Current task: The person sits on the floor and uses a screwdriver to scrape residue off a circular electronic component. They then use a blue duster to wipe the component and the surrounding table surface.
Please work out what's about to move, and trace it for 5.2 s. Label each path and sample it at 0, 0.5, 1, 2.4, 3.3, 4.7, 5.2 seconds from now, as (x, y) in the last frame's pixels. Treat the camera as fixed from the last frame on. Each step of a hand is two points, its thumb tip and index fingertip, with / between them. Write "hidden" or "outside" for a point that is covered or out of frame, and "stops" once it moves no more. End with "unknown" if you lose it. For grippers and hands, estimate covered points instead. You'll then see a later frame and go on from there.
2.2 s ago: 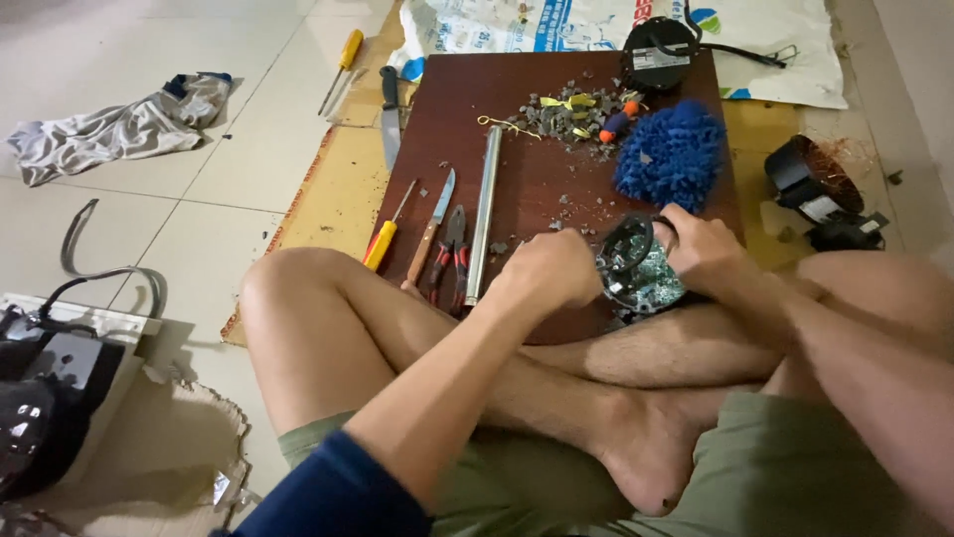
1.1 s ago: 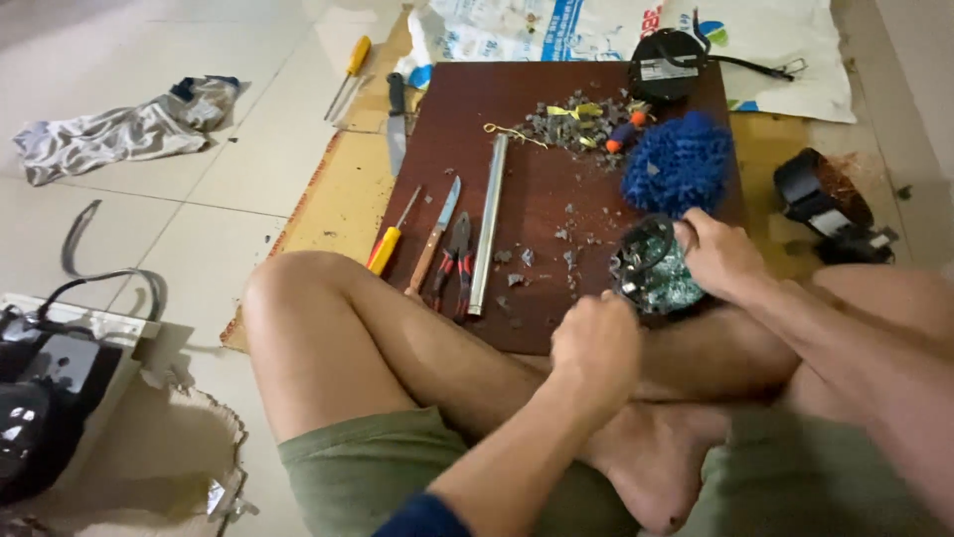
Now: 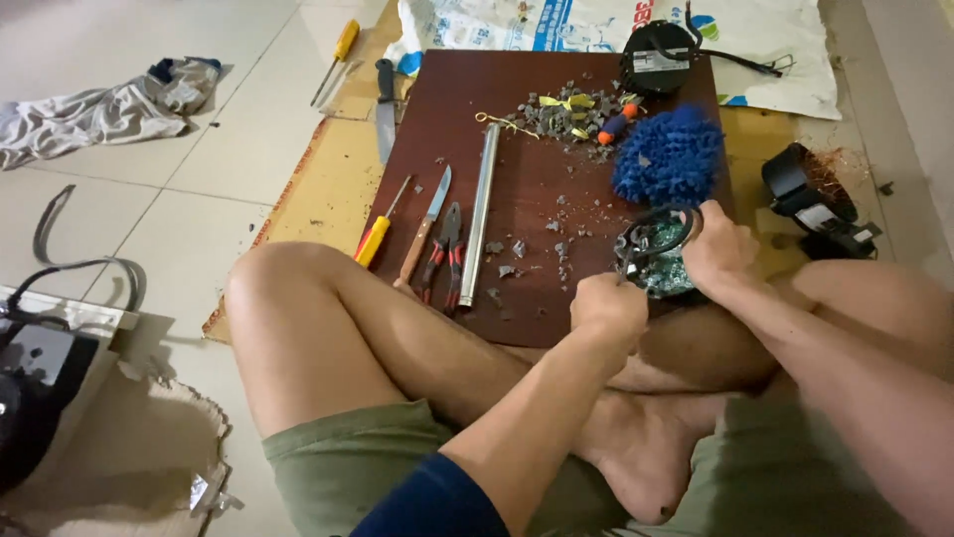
round black component with green circuit board: (660, 252) (659, 241) (648, 249) (646, 248) (643, 260) stops
thin metal-shaft screwdriver: (622, 274) (605, 272) (599, 275) (583, 279) (573, 283) (578, 286) (582, 284)
left hand: (630, 289)/(631, 283) (600, 291)/(605, 276) (592, 310)/(595, 289) (574, 299)/(558, 313) (552, 303)/(531, 309) (557, 305)/(537, 317) (574, 287)/(572, 296)
right hand: (688, 210)/(692, 223) (688, 204)/(698, 218) (675, 210)/(681, 222) (676, 213)/(680, 222) (663, 221)/(668, 227) (663, 222)/(667, 231) (668, 216)/(677, 222)

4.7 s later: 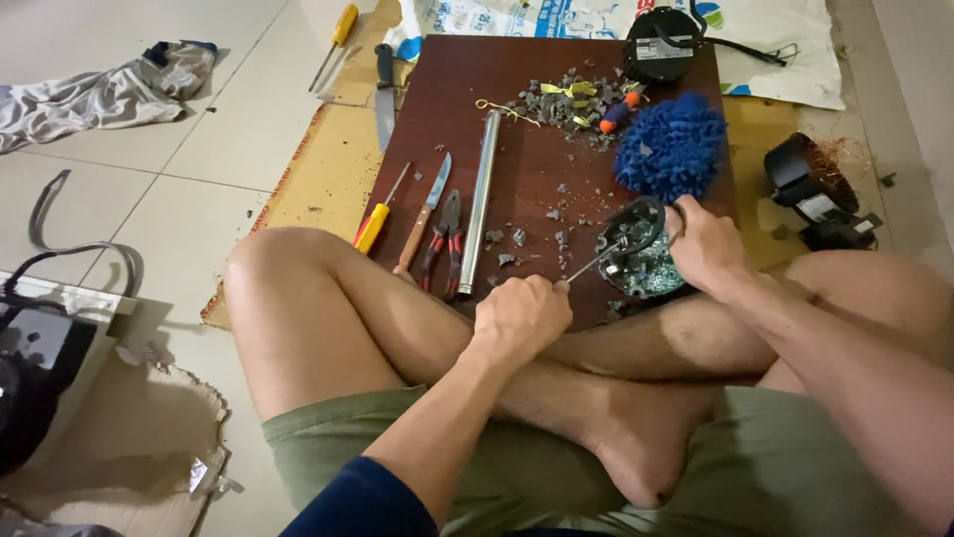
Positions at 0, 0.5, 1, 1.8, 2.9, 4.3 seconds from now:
round black component with green circuit board: (641, 249) (646, 245) (649, 249) (671, 216) (624, 124) (729, 191)
thin metal-shaft screwdriver: (577, 274) (582, 272) (587, 268) (578, 243) (462, 195) (414, 186)
blue fluffy duster: (669, 146) (669, 146) (669, 146) (669, 146) (669, 146) (690, 68)
left hand: (556, 293)/(535, 306) (574, 276)/(571, 284) (575, 286)/(562, 300) (566, 277)/(558, 294) (487, 232)/(455, 225) (435, 210)/(410, 220)
right hand: (663, 211)/(668, 220) (669, 205)/(678, 211) (672, 211)/(683, 218) (704, 196)/(714, 210) (643, 138)/(666, 136) (724, 56)/(734, 63)

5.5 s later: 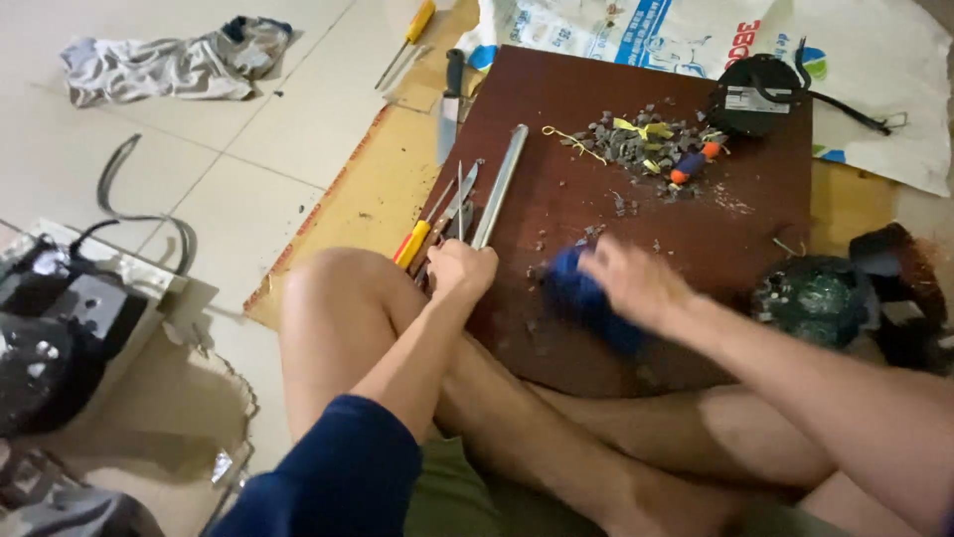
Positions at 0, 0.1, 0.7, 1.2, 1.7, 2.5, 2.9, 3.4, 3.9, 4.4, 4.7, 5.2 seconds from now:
round black component with green circuit board: (811, 303) (811, 303) (811, 303) (811, 303) (811, 303) (811, 303) (811, 303) (811, 303) (811, 303) (827, 317) (781, 328) (708, 323)
thin metal-shaft screwdriver: (461, 213) (467, 218) (438, 211) (462, 209) (460, 209) (464, 212) (450, 219) (467, 228) (476, 220) (488, 220) (577, 278) (619, 343)
blue fluffy duster: (590, 295) (596, 233) (550, 218) (621, 349) (688, 253) (574, 330) (570, 126) (606, 203) (767, 85) (854, 187) stops
left hand: (482, 256)/(455, 255) (486, 257)/(458, 256) (475, 242)/(461, 254) (492, 239)/(484, 252) (495, 240)/(482, 254) (502, 242)/(486, 256) (482, 247)/(474, 267) (492, 249)/(476, 267) (500, 249)/(476, 264) (506, 240)/(496, 269) (560, 298)/(549, 326) (594, 363)/(607, 347)
right hand: (598, 277)/(593, 273) (620, 230)/(604, 214) (549, 230)/(552, 228) (651, 380)/(633, 332) (669, 278)/(711, 251) (615, 329)/(603, 293) (599, 138)/(600, 129) (639, 224)/(632, 221) (781, 97)/(785, 99) (838, 302)/(881, 292) (786, 292)/(833, 284) (727, 290)/(737, 273)

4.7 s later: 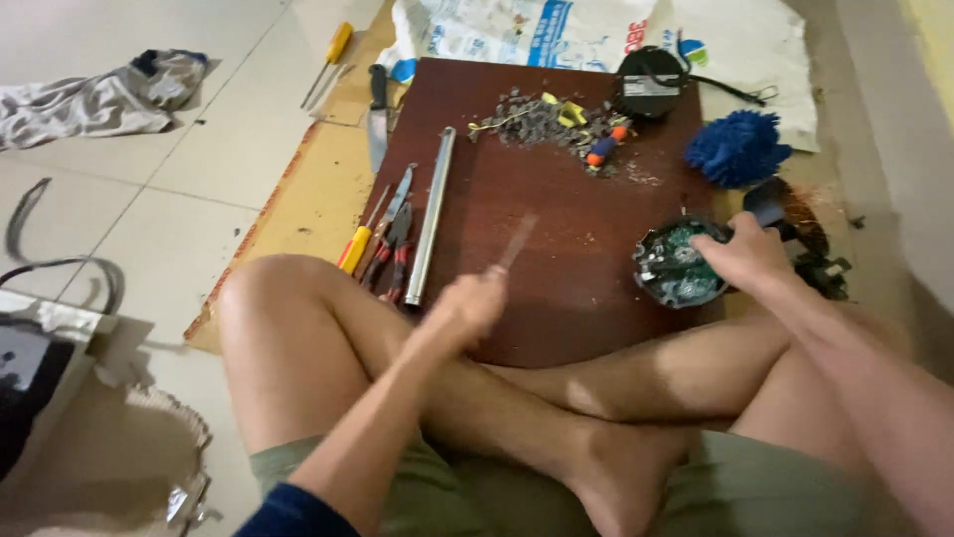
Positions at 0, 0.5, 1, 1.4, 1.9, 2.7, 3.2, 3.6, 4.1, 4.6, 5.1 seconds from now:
round black component with green circuit board: (681, 264) (622, 270) (613, 283) (614, 287) (618, 284) (615, 302) (608, 312) (605, 314) (610, 313) (612, 302) (601, 314)
thin metal-shaft screwdriver: (510, 254) (553, 304) (552, 305) (562, 307) (574, 309) (572, 318) (548, 325) (548, 327) (567, 321) (572, 326) (541, 317)
left hand: (496, 272)/(492, 304) (533, 325)/(545, 311) (529, 329)/(548, 332) (548, 297)/(552, 312) (557, 345)/(558, 336) (566, 357)/(563, 334) (523, 340)/(533, 339) (524, 343)/(521, 345) (550, 354)/(555, 345) (568, 366)/(576, 344) (520, 331)/(537, 325)
right hand: (690, 242)/(728, 231) (643, 248)/(651, 234) (625, 250)/(623, 236) (621, 251)/(616, 250) (632, 243)/(633, 240) (627, 258)/(638, 272) (624, 262)/(630, 268) (620, 261)/(623, 270) (617, 256)/(630, 260) (627, 250)/(647, 248) (616, 266)/(622, 272)

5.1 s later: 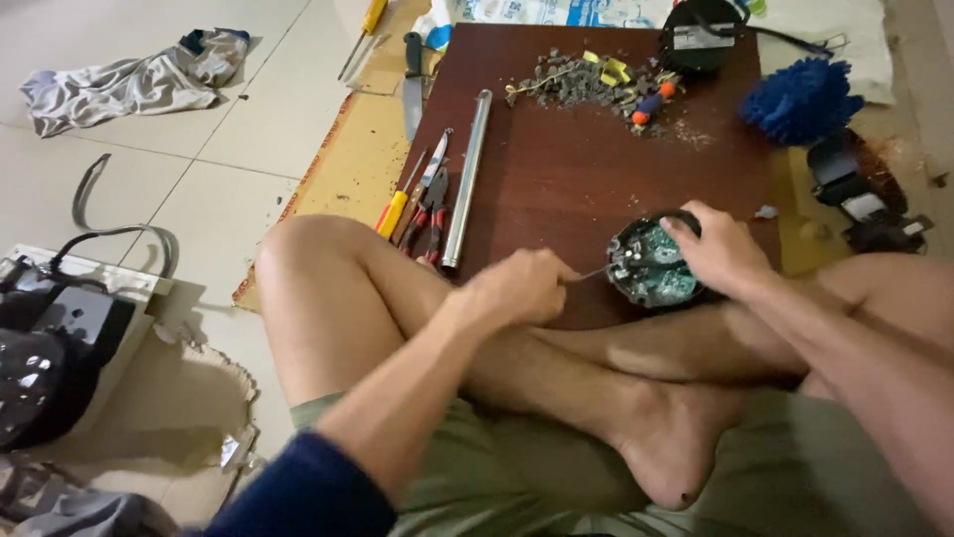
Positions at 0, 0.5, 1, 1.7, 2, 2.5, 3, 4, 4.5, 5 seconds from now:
round black component with green circuit board: (654, 260) (657, 260) (663, 255) (652, 242) (662, 252) (677, 245) (678, 254) (674, 256) (662, 262) (656, 262)
thin metal-shaft screwdriver: (584, 276) (612, 289) (601, 271) (606, 268) (609, 267) (603, 271) (606, 275) (591, 285) (586, 269) (602, 268)
left hand: (562, 290)/(580, 285) (620, 329)/(608, 304) (578, 297)/(597, 282) (649, 297)/(658, 304) (588, 306)/(600, 282) (591, 296)/(605, 282) (589, 305)/(604, 289) (571, 311)/(589, 299) (567, 276)/(580, 272) (588, 283)/(593, 286)
right hand: (667, 222)/(672, 230) (672, 214)/(678, 224) (682, 213)/(692, 227) (680, 218)/(687, 230) (675, 218)/(715, 175) (626, 237)/(632, 220) (630, 239)/(629, 234) (718, 187)/(719, 214) (678, 190)/(689, 209) (668, 197)/(679, 209)

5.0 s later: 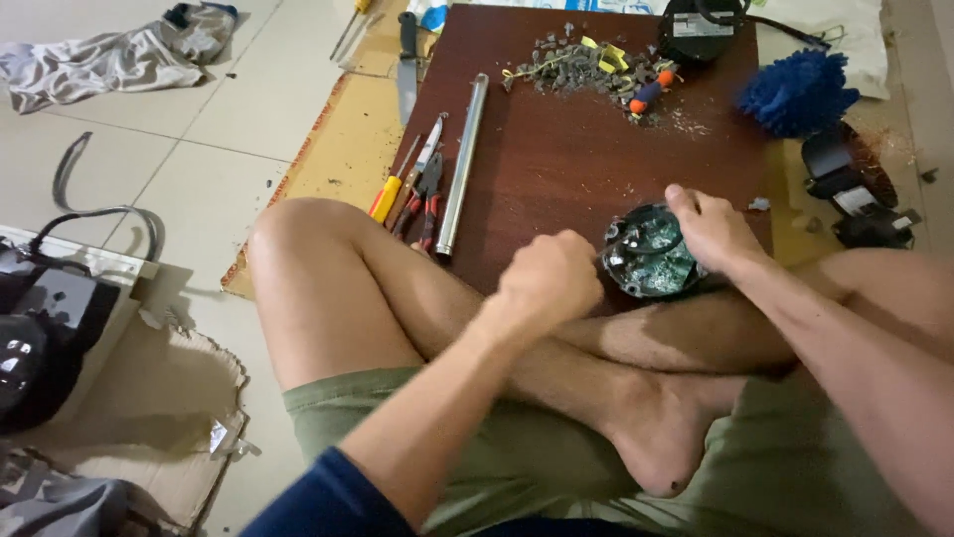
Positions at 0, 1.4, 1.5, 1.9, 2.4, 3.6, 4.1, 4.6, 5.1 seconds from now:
thin metal-shaft screwdriver: (599, 257) (590, 257) (587, 257) (575, 261) (572, 260) (549, 257) (569, 258) (588, 260) hidden
left hand: (584, 272)/(589, 275) (566, 270)/(573, 280) (564, 262)/(571, 272) (550, 274)/(557, 268) (545, 275)/(558, 270) (528, 263)/(543, 257) (596, 294)/(600, 294) (563, 270)/(579, 264) (619, 282)/(622, 289)
right hand: (665, 187)/(675, 200) (654, 197)/(659, 208) (653, 198)/(659, 209) (657, 196)/(660, 210) (659, 197)/(659, 208) (641, 196)/(648, 205) (672, 191)/(693, 198) (674, 196)/(689, 205) (653, 197)/(667, 206)

